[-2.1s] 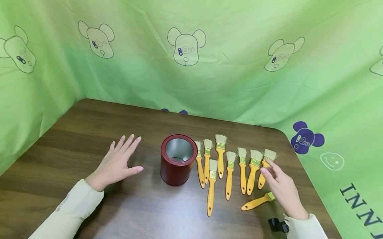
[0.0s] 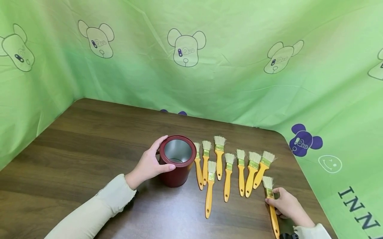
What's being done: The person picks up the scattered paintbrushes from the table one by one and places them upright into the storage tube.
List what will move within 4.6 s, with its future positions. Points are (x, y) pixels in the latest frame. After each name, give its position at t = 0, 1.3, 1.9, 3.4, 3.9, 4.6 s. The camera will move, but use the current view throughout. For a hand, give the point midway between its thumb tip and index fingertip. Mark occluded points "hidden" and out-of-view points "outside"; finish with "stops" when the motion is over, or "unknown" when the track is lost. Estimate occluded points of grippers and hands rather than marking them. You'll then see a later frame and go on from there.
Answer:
wide yellow-handled paintbrush: (272, 202) (270, 183) (237, 145) (202, 129) (198, 134) (180, 153)
right hand: (279, 197) (276, 178) (247, 145) (210, 124) (207, 131) (215, 134)

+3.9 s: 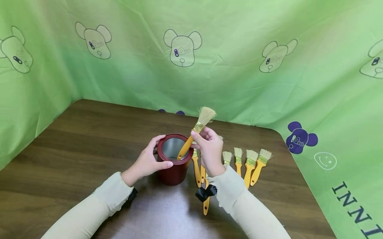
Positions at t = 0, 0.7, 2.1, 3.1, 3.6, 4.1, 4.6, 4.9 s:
wide yellow-handled paintbrush: (195, 133) (178, 152) stops
wide yellow-handled paintbrush: (259, 167) (259, 167) (259, 167) (262, 172) (262, 172) (261, 162) (241, 144) (230, 130)
right hand: (204, 129) (211, 132) (275, 163) (274, 169) (274, 170) (274, 159) (254, 140) (243, 129)

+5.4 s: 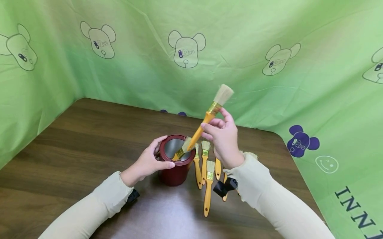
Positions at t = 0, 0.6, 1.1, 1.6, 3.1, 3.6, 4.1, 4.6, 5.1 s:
wide yellow-handled paintbrush: (208, 118) (187, 127) (183, 132) (179, 135) (182, 155) stops
right hand: (220, 115) (199, 123) (195, 129) (192, 132) (258, 129) (267, 155) (264, 165) (262, 166) (259, 169)

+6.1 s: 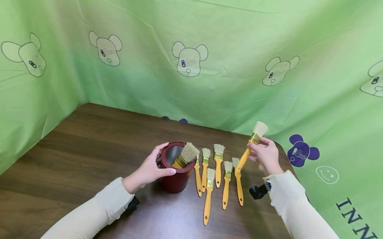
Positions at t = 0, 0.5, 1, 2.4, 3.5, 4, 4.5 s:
wide yellow-handled paintbrush: (250, 147) (238, 131) (206, 118) (179, 132) (176, 153) stops
right hand: (263, 142) (254, 126) (220, 115) (195, 121) (257, 143) (252, 160) (248, 169)

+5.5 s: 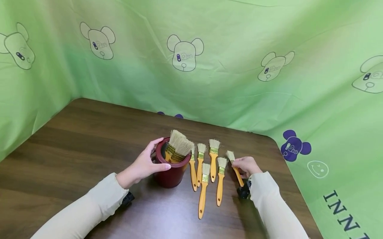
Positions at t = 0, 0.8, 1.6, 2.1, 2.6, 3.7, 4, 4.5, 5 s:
narrow yellow-handled paintbrush: (236, 169) (238, 140) (228, 112) (187, 117) (178, 131) (167, 153) stops
right hand: (242, 166) (247, 131) (242, 104) (204, 108) (192, 121) (225, 131) (238, 155) (234, 173) (233, 179)

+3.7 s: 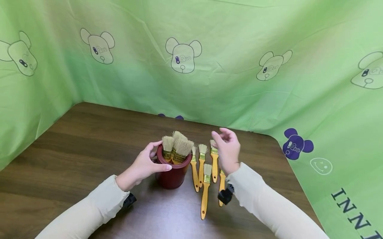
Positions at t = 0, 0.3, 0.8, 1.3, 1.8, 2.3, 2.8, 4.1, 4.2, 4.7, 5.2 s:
narrow yellow-handled paintbrush: (222, 182) (222, 182) (222, 180) (224, 182) (226, 184) (227, 183) (230, 175) (209, 121) (201, 122) (195, 129) (184, 140)
right hand: (225, 131) (239, 154) (235, 173) (234, 179) (236, 181) (237, 180) (239, 173) (219, 119) (212, 121) (205, 126) (199, 130)

